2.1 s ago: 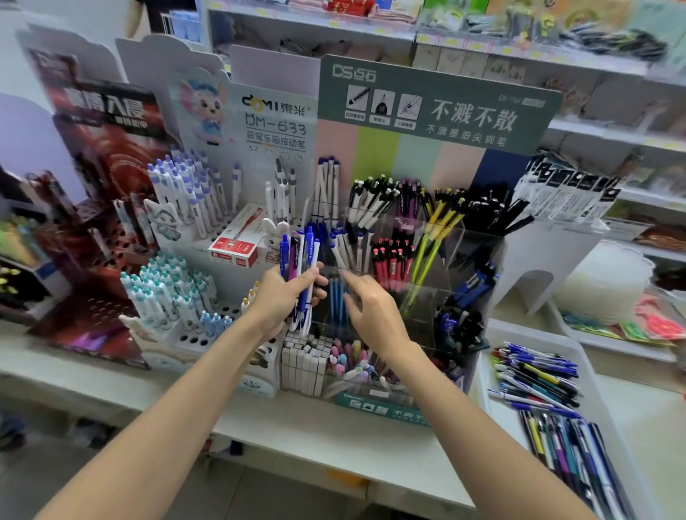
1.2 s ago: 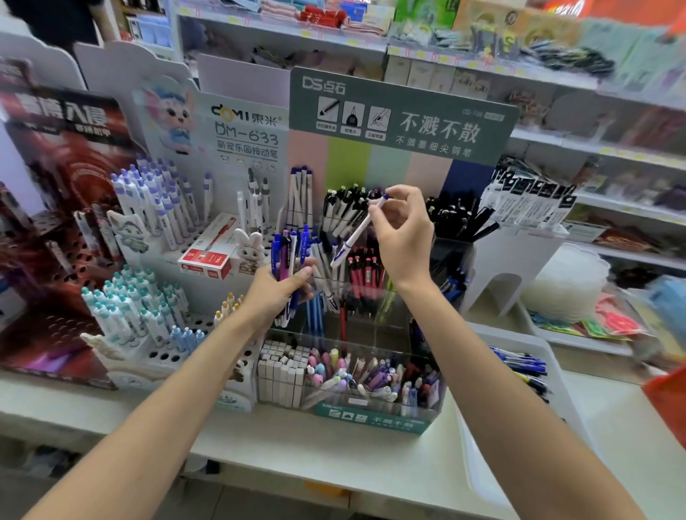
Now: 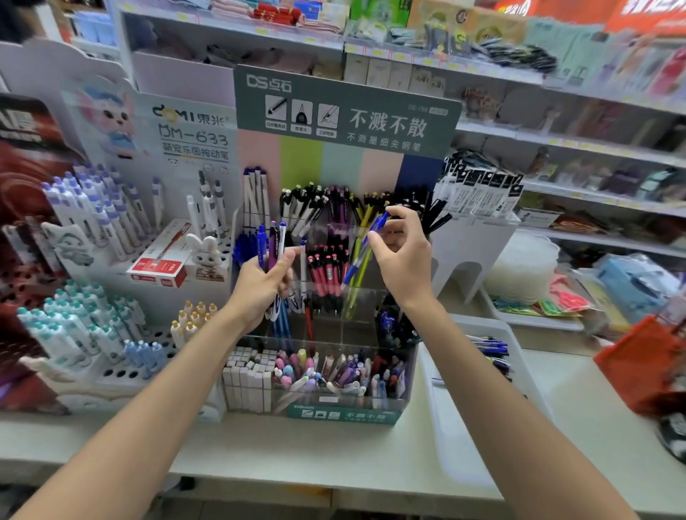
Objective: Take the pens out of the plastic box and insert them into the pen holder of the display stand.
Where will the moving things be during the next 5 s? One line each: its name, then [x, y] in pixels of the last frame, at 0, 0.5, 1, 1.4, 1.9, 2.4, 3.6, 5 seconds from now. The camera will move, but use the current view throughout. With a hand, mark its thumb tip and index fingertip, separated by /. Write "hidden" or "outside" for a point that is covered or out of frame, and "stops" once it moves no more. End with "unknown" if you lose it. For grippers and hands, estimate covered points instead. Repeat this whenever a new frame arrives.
bunch of blue and white pens: [272, 263] [196, 285] [213, 281] [221, 276] [249, 269] [260, 273] [232, 285] hidden
blue pen: [364, 250] [269, 273] [268, 223] [255, 250] hidden hidden hidden hidden
white pen with blue top: hidden hidden hidden [233, 277] [264, 268] [311, 241] hidden hidden
teal pen with black grip: hidden hidden hidden hidden hidden [270, 269] [309, 280] hidden
blue pen: hidden hidden hidden hidden hidden hidden [231, 282] [296, 268]
left hand: [291, 250]/[301, 252] [212, 273]/[227, 272] [230, 270]/[238, 276] [235, 268]/[246, 270] [267, 261]/[278, 268] [274, 272]/[287, 269] [247, 282]/[259, 283] [311, 270]/[323, 272]
right hand: [371, 235]/[385, 213] [267, 276]/[274, 249] [274, 214]/[283, 194] [261, 240]/[263, 230] [262, 251]/[265, 224] [318, 221]/[328, 202] [316, 257]/[324, 239] [363, 234]/[373, 213]

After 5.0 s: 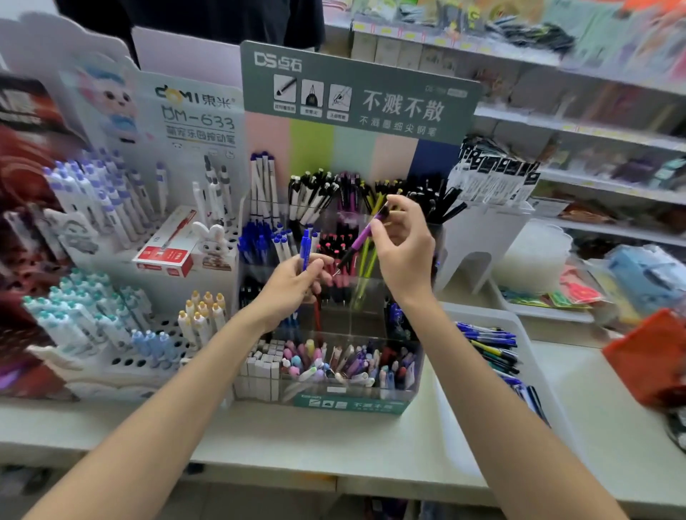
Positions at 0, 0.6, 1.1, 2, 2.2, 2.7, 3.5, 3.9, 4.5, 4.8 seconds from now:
purple pen with black grip: [361, 238] [366, 194] hidden hidden hidden hidden hidden hidden hidden hidden
blue pen: [305, 257] [306, 254] [325, 246] [273, 227] [266, 237] hidden hidden hidden hidden hidden
left hand: [321, 260]/[333, 262] [304, 253]/[308, 256] [329, 245]/[332, 242] [229, 257]/[237, 256] [232, 257]/[239, 255] [245, 259]/[250, 258] [463, 344]/[461, 347] [519, 417]/[466, 405] [523, 424]/[498, 428] [521, 424]/[496, 428]
right hand: [375, 223]/[386, 201] [373, 179]/[376, 158] [345, 211]/[344, 186] [277, 218]/[280, 206] [275, 221]/[273, 213] [292, 237]/[288, 220] [540, 381]/[534, 378] [546, 426]/[541, 400] stops

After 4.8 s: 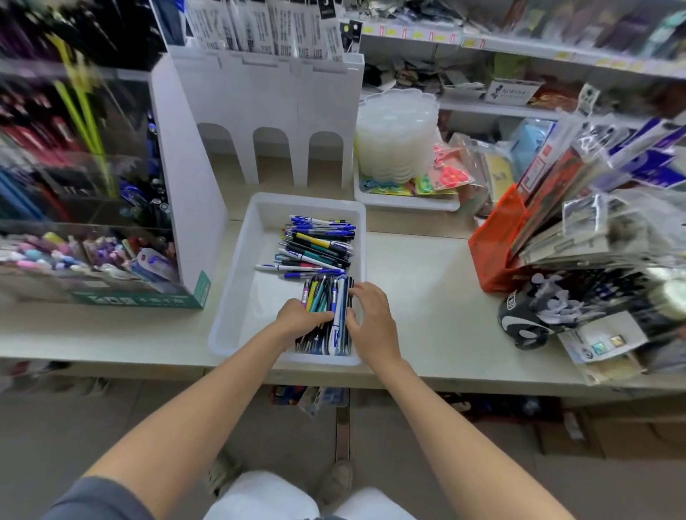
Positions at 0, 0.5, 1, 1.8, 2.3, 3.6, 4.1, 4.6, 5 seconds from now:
bunch of assorted pens: [315, 311] [313, 312] [302, 304] [251, 247] outside outside outside [8, 50] [9, 71]
light blue pen: hidden hidden hidden [279, 255] [76, 181] hidden hidden hidden hidden
black pen: hidden hidden hidden hidden hidden [1, 140] outside [123, 38] hidden
white pen with black top: hidden hidden hidden hidden hidden hidden hidden [80, 51] [87, 80]
left hand: [332, 314]/[312, 319] [326, 316]/[305, 318] [313, 321]/[308, 310] [275, 262]/[267, 242] [56, 199]/[41, 183] outside [54, 99]/[54, 89] [73, 92]/[85, 86] [75, 108]/[85, 93]
right hand: [347, 309]/[350, 289] [350, 309]/[350, 291] [347, 312]/[348, 290] [288, 225]/[306, 193] [69, 151]/[88, 109] [3, 136]/[15, 93] outside [134, 35]/[133, 9] [79, 66]/[97, 15]

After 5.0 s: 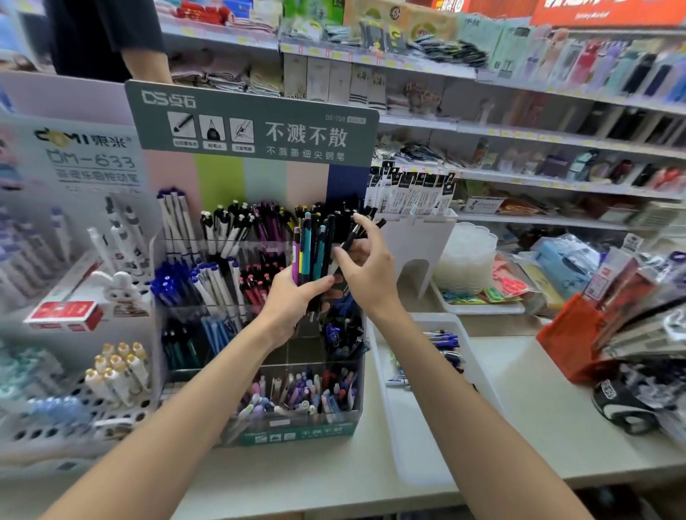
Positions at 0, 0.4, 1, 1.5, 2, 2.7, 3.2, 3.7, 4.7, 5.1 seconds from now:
bunch of assorted pens: [312, 261] [233, 265] [181, 251] [172, 249] [178, 249] [163, 257] [291, 254] [307, 249] [225, 283] [123, 332]
white pen with black top: [340, 257] [292, 279] [261, 210] [235, 222] [235, 222] hidden hidden hidden hidden hidden
black pen: hidden hidden hidden hidden hidden hidden [345, 229] [374, 201] hidden hidden
teal pen with black grip: hidden hidden hidden hidden hidden hidden hidden [326, 243] [253, 288] [198, 316]
left hand: [331, 278]/[330, 264] [260, 282]/[256, 279] [207, 263]/[206, 264] [200, 264]/[197, 262] [205, 267]/[206, 267] [194, 272]/[195, 273] [311, 270]/[310, 265] [319, 257]/[326, 265] [246, 293]/[255, 292] [147, 344]/[152, 354]
right hand: [337, 249]/[355, 217] [305, 277]/[321, 279] [255, 221]/[281, 159] [242, 209]/[245, 189] [234, 206]/[236, 193] [239, 220]/[237, 190] [348, 220]/[369, 183] [380, 197]/[394, 168] [253, 269]/[260, 245] [216, 300]/[228, 282]

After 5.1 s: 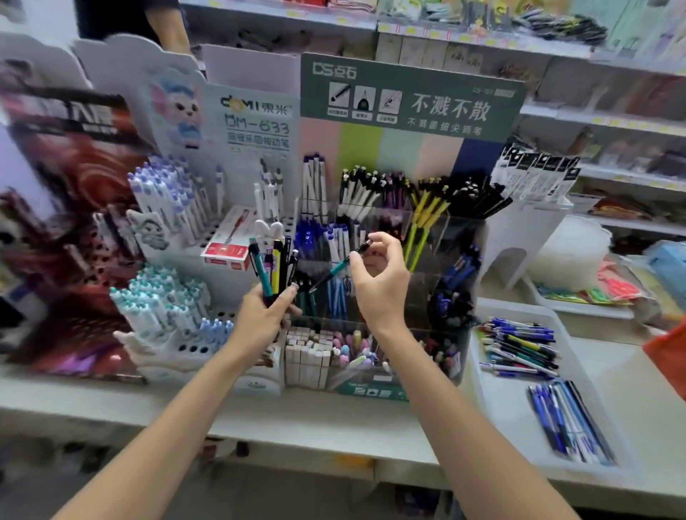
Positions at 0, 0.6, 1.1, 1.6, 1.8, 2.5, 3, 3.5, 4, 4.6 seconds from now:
bunch of assorted pens: [274, 273] [269, 275] [304, 256] [326, 217] [323, 211] [360, 218] [430, 211] [424, 210] [431, 210] [437, 210]
teal pen with black grip: [339, 267] [311, 297] hidden hidden hidden hidden hidden hidden hidden hidden
white pen with black top: hidden hidden [334, 256] [391, 169] [379, 168] hidden hidden hidden hidden hidden
black pen: hidden hidden hidden hidden hidden [379, 217] [527, 174] [486, 193] hidden hidden
black pen: hidden hidden hidden hidden hidden hidden hidden [442, 208] [505, 185] [490, 196]
yellow pen with black grip: hidden hidden hidden hidden hidden [359, 216] [433, 211] [429, 205] [441, 205] [448, 205]
teal pen with black grip: hidden hidden hidden hidden hidden [352, 216] [426, 208] [411, 206] [422, 205] [425, 206]
purple pen with black grip: hidden hidden hidden hidden hidden hidden hidden [420, 208] [432, 208] [438, 208]
left hand: [293, 287]/[293, 296] [288, 286]/[294, 288] [315, 267]/[318, 261] [336, 232]/[337, 236] [337, 229]/[335, 231] [369, 230]/[376, 224] [442, 225]/[446, 227] [438, 218]/[445, 223] [448, 215]/[453, 214] [452, 215]/[461, 225]
right hand: [355, 255]/[366, 240] [323, 279]/[319, 260] [339, 239]/[347, 215] [407, 155]/[420, 136] [390, 157]/[399, 141] [388, 203]/[397, 174] [549, 159]/[575, 139] [497, 187]/[498, 169] [519, 166]/[539, 152] [500, 190]/[500, 179]

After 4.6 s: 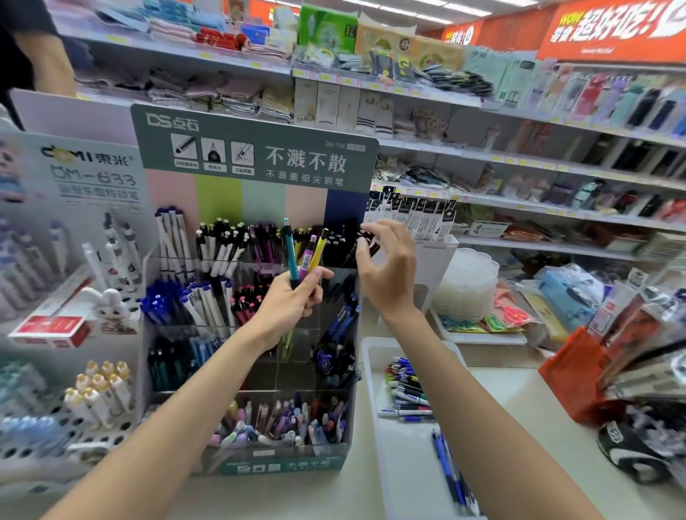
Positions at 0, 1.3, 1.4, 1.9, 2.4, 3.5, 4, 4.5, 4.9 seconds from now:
teal pen with black grip: [292, 259] [274, 264] [273, 266] [214, 321] [175, 362] hidden hidden hidden hidden
purple pen with black grip: [305, 261] [262, 266] [261, 269] [160, 310] [133, 329] [275, 244] hidden hidden hidden
left hand: [319, 268]/[332, 277] [268, 273]/[277, 279] [266, 276]/[278, 278] [160, 316]/[181, 308] [144, 342]/[142, 327] [240, 294]/[236, 286] [293, 337]/[284, 339] [430, 433]/[425, 432] [479, 451]/[438, 454]
right hand: [364, 241]/[363, 230] [282, 245]/[286, 218] [279, 249]/[286, 222] [229, 302]/[237, 281] [184, 368]/[181, 353] [280, 237]/[280, 222] [368, 330]/[367, 319] [491, 440]/[485, 431] [495, 452]/[494, 425]

